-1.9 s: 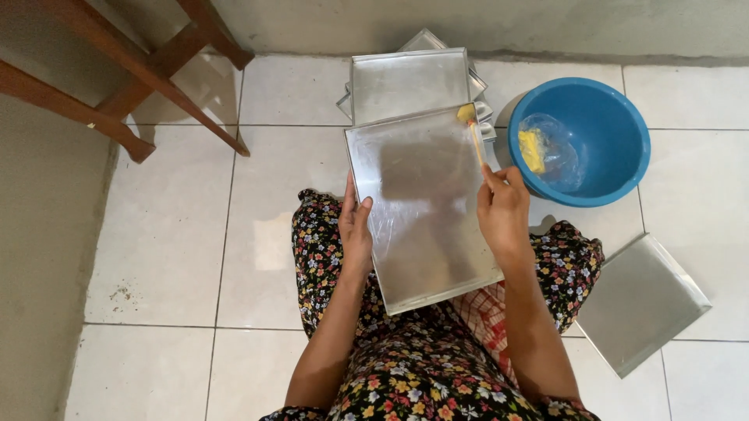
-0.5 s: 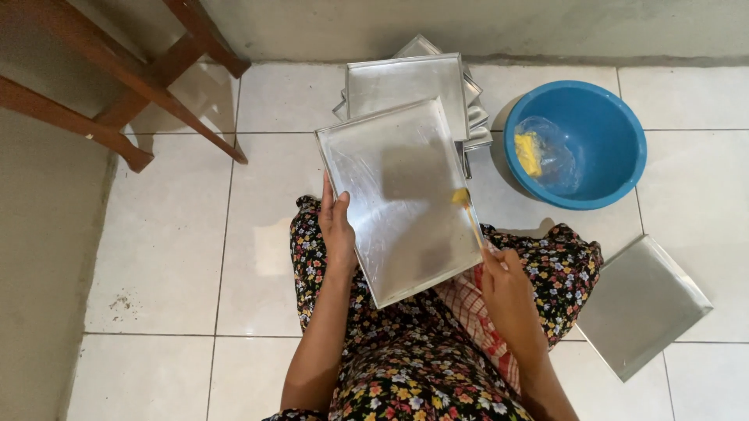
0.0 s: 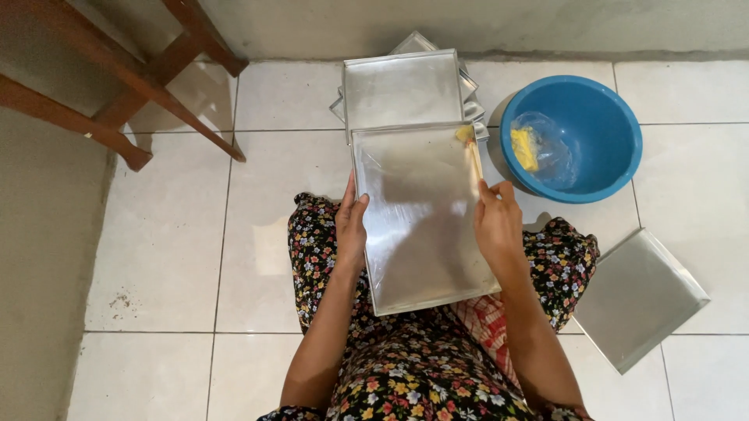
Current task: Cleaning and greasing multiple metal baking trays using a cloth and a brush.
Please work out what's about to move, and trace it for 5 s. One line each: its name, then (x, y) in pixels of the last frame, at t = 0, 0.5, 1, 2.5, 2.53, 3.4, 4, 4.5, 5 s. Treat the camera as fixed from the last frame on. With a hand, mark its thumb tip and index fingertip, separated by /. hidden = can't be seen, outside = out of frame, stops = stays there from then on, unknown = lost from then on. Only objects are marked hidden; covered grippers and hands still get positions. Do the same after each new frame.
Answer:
wooden brush with yellow bristles: (474, 161) (445, 175) (405, 192) (410, 194) (411, 194) (457, 185) (410, 206) (406, 209) (403, 209)
left hand: (361, 194)/(348, 173) (369, 190)/(357, 170) (369, 192)/(358, 173) (370, 196)/(359, 176) (370, 196)/(359, 176) (373, 201)/(363, 181) (373, 202)/(363, 184) (369, 201)/(358, 183) (366, 200)/(356, 183)
right hand: (484, 204)/(482, 185) (454, 213)/(451, 194) (430, 234)/(424, 213) (425, 236)/(425, 214) (423, 236)/(422, 214) (455, 234)/(451, 210) (435, 252)/(427, 226) stops

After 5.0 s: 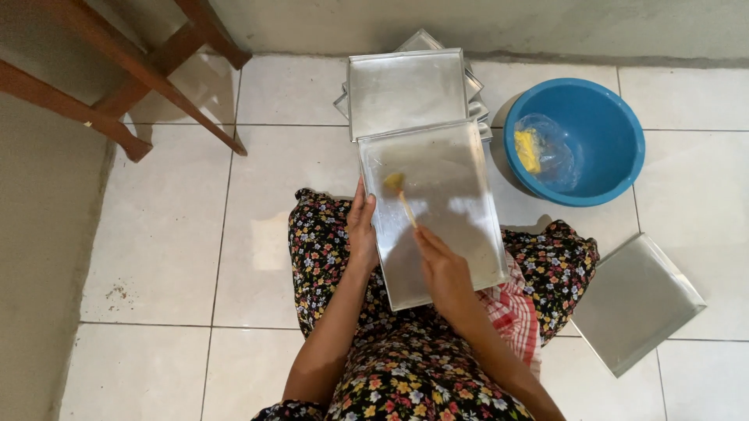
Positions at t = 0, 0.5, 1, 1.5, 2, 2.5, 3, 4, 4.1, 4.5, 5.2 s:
rectangular metal baking tray: (432, 214) (445, 224) (442, 223) (441, 219) (429, 204) (416, 195) (426, 203) (442, 218) (443, 218) (441, 214) (429, 210)
wooden brush with yellow bristles: (406, 207) (411, 202) (406, 203) (397, 189) (391, 214) (401, 214) (420, 178) (405, 173) (400, 176) (399, 171) (445, 167)
left hand: (369, 197)/(359, 179) (383, 197)/(376, 176) (382, 198)/(376, 176) (375, 195)/(372, 174) (361, 188)/(354, 168) (354, 184)/(345, 164) (358, 189)/(352, 168) (375, 195)/(369, 174) (378, 195)/(371, 174) (372, 197)/(366, 176) (360, 195)/(353, 175)
right hand: (435, 252)/(425, 226) (434, 251)/(424, 226) (429, 255)/(419, 229) (421, 241)/(408, 216) (417, 259)/(403, 237) (430, 248)/(416, 228) (441, 221)/(431, 200) (425, 216)/(417, 201) (417, 217)/(410, 201) (422, 213)/(415, 194) (454, 211)/(450, 192)

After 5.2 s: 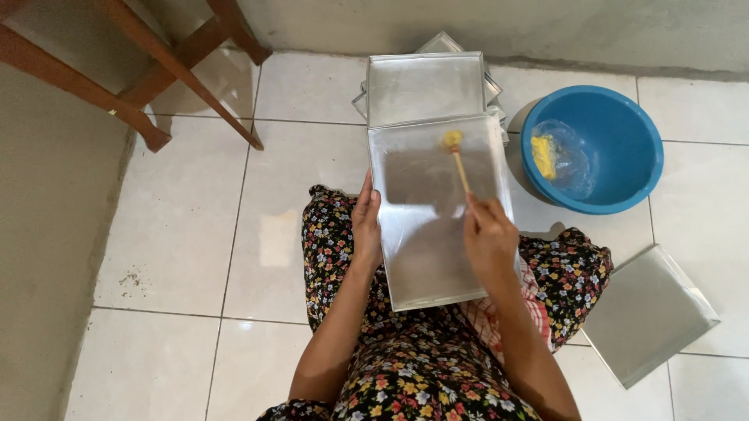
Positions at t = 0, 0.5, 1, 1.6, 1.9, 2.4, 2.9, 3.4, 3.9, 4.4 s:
rectangular metal baking tray: (442, 210) (448, 211) (439, 210) (432, 211) (440, 212) (437, 206) (462, 228) (463, 226) (440, 220) (412, 201)
wooden brush with yellow bristles: (461, 168) (423, 185) (414, 204) (445, 203) (427, 215) (448, 225) (414, 192) (418, 198) (483, 165) (475, 207)
left hand: (374, 193)/(368, 172) (377, 194)/(372, 175) (371, 193)/(365, 175) (365, 192)/(359, 177) (370, 192)/(365, 177) (373, 186)/(368, 169) (390, 193)/(395, 175) (394, 194)/(397, 172) (382, 195)/(371, 174) (356, 188)/(340, 170)
right hand: (468, 213)/(465, 194) (443, 231)/(437, 211) (439, 243)/(433, 227) (456, 244)/(452, 228) (443, 254)/(438, 236) (462, 266)/(459, 247) (428, 242)/(421, 223) (432, 242)/(426, 223) (488, 203)/(485, 185) (484, 249)/(482, 229)

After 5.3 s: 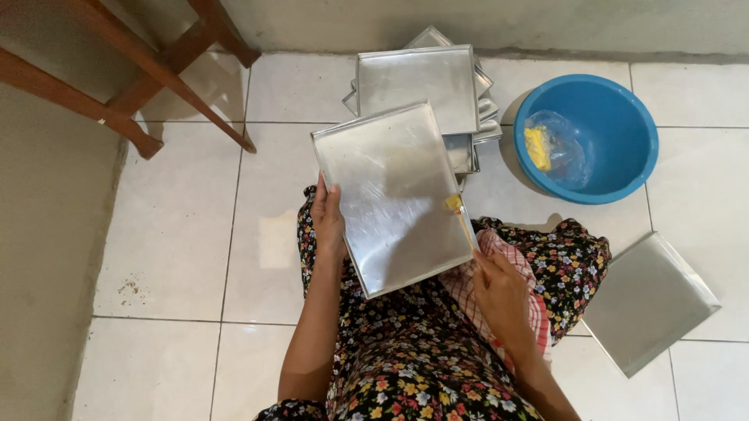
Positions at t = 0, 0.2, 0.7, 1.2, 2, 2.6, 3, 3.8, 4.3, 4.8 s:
rectangular metal baking tray: (394, 199) (405, 209) (440, 228) (451, 230) (432, 215) (424, 215) (441, 214) (428, 211) stops
wooden brush with yellow bristles: (466, 229) (466, 196) (454, 174) (429, 178) (483, 188) (479, 191) (412, 207) (484, 199) (465, 204) (428, 222)
left hand: (336, 187)/(321, 170) (347, 191)/(333, 174) (379, 200)/(369, 179) (390, 202)/(382, 179) (371, 194)/(363, 175) (362, 193)/(355, 176) (373, 192)/(368, 175) (367, 189)/(361, 173) (359, 190)/(353, 175) (355, 192)/(354, 177)
right hand: (476, 267)/(472, 246) (480, 238)/(475, 216) (461, 212)/(458, 191) (445, 221)/(441, 202) (479, 230)/(478, 212) (481, 230)/(480, 211) (434, 245)/(428, 229) (480, 238)/(478, 220) (467, 244)/(465, 228) (443, 259)/(438, 243)

